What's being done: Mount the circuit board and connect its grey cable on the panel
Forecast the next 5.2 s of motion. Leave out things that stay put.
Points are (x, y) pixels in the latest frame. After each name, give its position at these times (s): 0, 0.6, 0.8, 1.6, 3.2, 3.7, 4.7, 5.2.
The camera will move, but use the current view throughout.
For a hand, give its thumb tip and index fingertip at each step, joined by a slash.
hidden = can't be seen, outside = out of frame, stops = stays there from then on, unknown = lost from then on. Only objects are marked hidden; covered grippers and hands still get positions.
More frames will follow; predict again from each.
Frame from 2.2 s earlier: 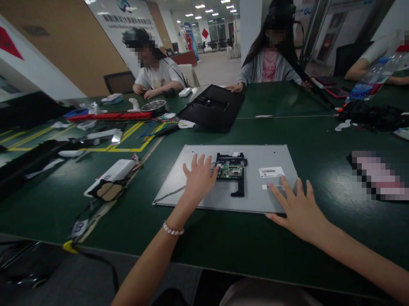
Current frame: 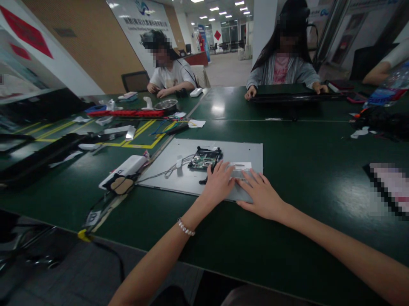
grey metal display panel: (203, 171) (205, 169) (205, 169) (205, 168) (206, 168) (212, 171) (218, 175) (222, 177)
green circuit board in black bracket: (204, 160) (212, 155) (208, 149) (211, 153) stops
grey cable: (167, 172) (167, 172) (167, 172) (157, 172) (218, 174) stops
long white tape strip: (179, 165) (179, 165) (179, 165) hidden (201, 132) stops
left hand: (232, 178)/(235, 169) (216, 163)/(214, 155) (211, 155)/(210, 149) (182, 156)/(180, 152) (203, 139)/(204, 134) (173, 146)/(170, 141) (165, 150)/(165, 148) unknown

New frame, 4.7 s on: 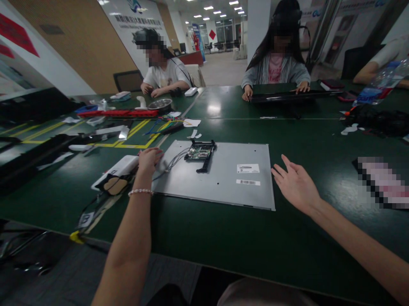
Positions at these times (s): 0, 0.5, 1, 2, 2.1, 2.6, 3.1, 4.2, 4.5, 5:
grey metal display panel: (214, 174) (217, 176) (221, 177) (255, 182) (258, 182) (258, 181) (266, 182) (280, 183) stops
right hand: (289, 163)/(285, 156) (303, 164)/(293, 159) (303, 167)/(292, 160) (329, 158)/(325, 154) (331, 159)/(327, 154) (333, 160)/(329, 153) (337, 159)/(339, 151) unknown

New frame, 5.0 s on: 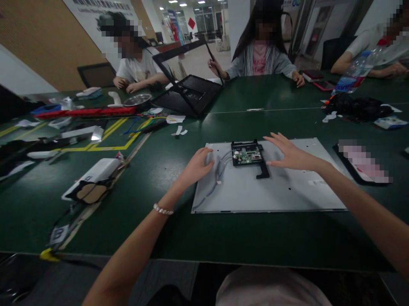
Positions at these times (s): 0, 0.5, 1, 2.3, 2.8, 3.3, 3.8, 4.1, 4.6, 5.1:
green circuit board in black bracket: (247, 156) (248, 156) (261, 162) (264, 167) stops
long white tape strip: (178, 130) (178, 130) (178, 130) (178, 130) (180, 128) (181, 129) (183, 133) (183, 133) (183, 133) (198, 141)
short white tape piece: (183, 133) (183, 133) (183, 133) (183, 133) (183, 133) (185, 131) (187, 135) (187, 136) (187, 135) (203, 136)
right hand: (268, 164)/(265, 138) (254, 164)/(248, 135) (271, 170)/(266, 138) (278, 164)/(275, 145) stops

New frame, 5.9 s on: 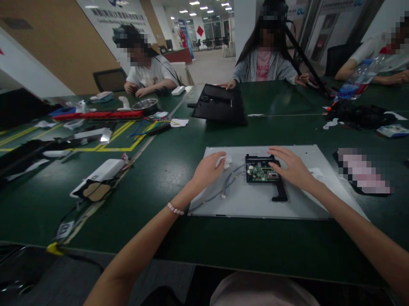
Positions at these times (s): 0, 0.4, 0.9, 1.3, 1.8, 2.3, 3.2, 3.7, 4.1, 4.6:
long white tape strip: (227, 162) (222, 161) (222, 159) (221, 157) (223, 159) (224, 161) (228, 169) (233, 175) stops
left hand: (225, 159)/(227, 156) (222, 164)/(227, 155) (235, 174)/(240, 161) (239, 179)/(243, 165) (233, 169)/(236, 159) (220, 162)/(221, 150) (225, 162)/(226, 160) (230, 171)/(228, 170) stops
right hand: (271, 164)/(264, 152) (233, 164)/(229, 164) (248, 152)/(245, 153) (268, 159)/(264, 160) (269, 158)/(264, 159) (271, 159)/(265, 155) (269, 171)/(262, 163) (249, 190)/(238, 180) (243, 198)/(233, 188) (242, 201)/(235, 190)

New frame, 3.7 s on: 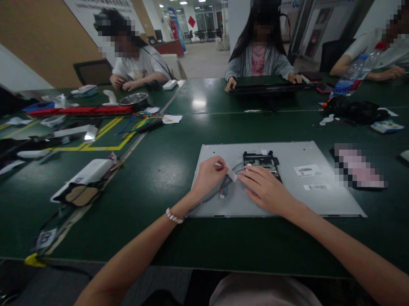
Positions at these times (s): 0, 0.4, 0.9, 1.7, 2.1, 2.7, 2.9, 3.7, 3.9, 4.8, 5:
left hand: (228, 170)/(226, 169) (227, 170)/(226, 170) (227, 171)/(226, 171) (233, 176)/(233, 173) (234, 177)/(232, 172) (233, 178)/(232, 171) (234, 178)/(232, 171) (231, 171)/(231, 164) (223, 164)/(224, 159) (214, 162)/(212, 151) (214, 161)/(212, 151)
right hand: (248, 190)/(237, 179) (243, 198)/(232, 187) (241, 201)/(233, 189) (241, 200)/(234, 190) (241, 200)/(235, 192) (244, 199)/(239, 196) (245, 198)/(240, 197) (298, 156)/(298, 146) (305, 158)/(307, 147) (305, 159)/(309, 151) (304, 159)/(308, 151)

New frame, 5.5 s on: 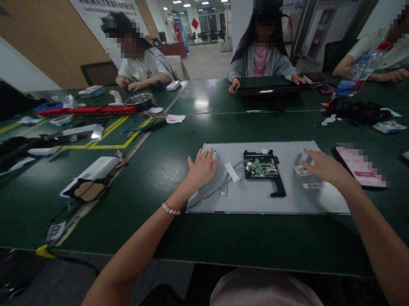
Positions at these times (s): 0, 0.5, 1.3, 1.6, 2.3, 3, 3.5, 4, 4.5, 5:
grey metal display panel: (265, 177) (246, 176) (208, 175) (200, 174) (184, 171) (186, 171) stops
green circuit board in black bracket: (261, 167) (261, 167) (261, 167) (261, 167) (261, 167) (177, 157) (175, 151) (175, 147) (181, 146) (180, 148)
grey cable: (224, 182) (224, 182) (224, 182) (224, 182) (224, 182) (224, 182) (224, 182) (224, 182) (224, 182) (126, 174)
left hand: (215, 160)/(214, 150) (202, 153)/(200, 146) (205, 150)/(201, 143) (216, 158)/(214, 150) (213, 162)/(211, 153) (196, 155)/(195, 152) (191, 147)/(191, 146) (196, 142)/(189, 141) (179, 142)/(174, 141) (166, 154)/(168, 149)
right hand: (301, 161)/(305, 151) (285, 168)/(282, 160) (255, 197)/(247, 176) (244, 194)/(237, 175) (224, 187)/(220, 172) unknown

